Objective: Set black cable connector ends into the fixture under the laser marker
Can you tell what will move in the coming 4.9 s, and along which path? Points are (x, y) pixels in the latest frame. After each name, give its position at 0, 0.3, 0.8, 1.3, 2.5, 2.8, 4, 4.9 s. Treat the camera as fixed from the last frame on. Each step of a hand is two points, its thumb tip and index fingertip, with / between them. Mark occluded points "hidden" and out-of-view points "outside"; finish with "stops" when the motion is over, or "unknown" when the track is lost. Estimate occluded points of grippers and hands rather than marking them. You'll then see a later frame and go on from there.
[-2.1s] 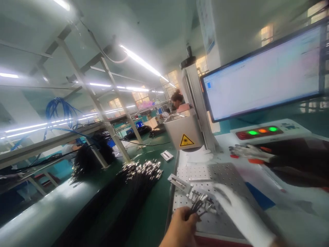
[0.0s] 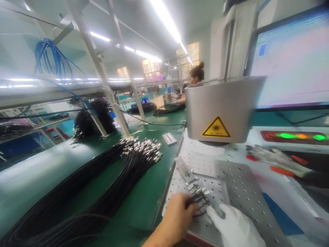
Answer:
left hand: (195, 207)/(189, 214) (193, 204)/(189, 205) (191, 205)/(188, 212) (193, 209)/(187, 212) (200, 206)/(188, 201) (198, 206)/(187, 200) (193, 205)/(188, 204) (190, 201)/(187, 201)
right hand: (217, 211)/(214, 212) (215, 204)/(215, 213) (215, 205)/(216, 214) unknown

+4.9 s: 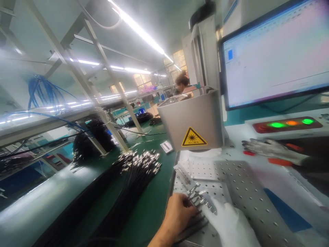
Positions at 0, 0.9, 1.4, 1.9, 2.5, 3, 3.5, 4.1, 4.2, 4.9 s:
bunch of black cables with metal connectors: (196, 204) (197, 209) (197, 206) (195, 202) (196, 204) (197, 207) (192, 209) (195, 213) stops
left hand: (193, 212)/(190, 212) (193, 209)/(188, 213) (193, 206)/(189, 210) (193, 202)/(190, 210) (192, 202)/(193, 211) (192, 201)/(188, 209) (184, 195)/(182, 202) (188, 202)/(183, 208) (188, 205)/(184, 209) (190, 208)/(185, 210)
right hand: (212, 204)/(209, 200) (220, 211)/(207, 201) (210, 202)/(208, 199) (204, 202)/(205, 199) (207, 206)/(204, 201) (211, 204)/(205, 202) (209, 197)/(207, 195) (227, 221)/(211, 215) (229, 220)/(212, 214) (217, 209)/(203, 201)

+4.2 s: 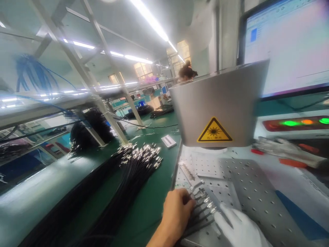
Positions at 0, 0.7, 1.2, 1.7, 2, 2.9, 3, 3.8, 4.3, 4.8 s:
bunch of black cables with metal connectors: (199, 211) (199, 211) (195, 210) (197, 206) (199, 206) (197, 201) (197, 202) (197, 206) (199, 207) (200, 202)
left hand: (191, 202)/(186, 208) (193, 206)/(187, 208) (181, 199)/(181, 195) (188, 193)/(194, 199) (187, 193)/(193, 200) (186, 194)/(191, 199) (188, 193)/(191, 200) (186, 191)/(189, 201) (187, 193)/(190, 199) (210, 231)/(216, 215)
right hand: (233, 220)/(215, 212) (220, 207)/(204, 198) (215, 212)/(204, 194) (209, 195)/(208, 197) (217, 207)/(200, 192) (206, 193)/(202, 188) (204, 196)/(199, 189) (206, 196)/(199, 190) (214, 198)/(200, 192) (229, 199)/(207, 187)

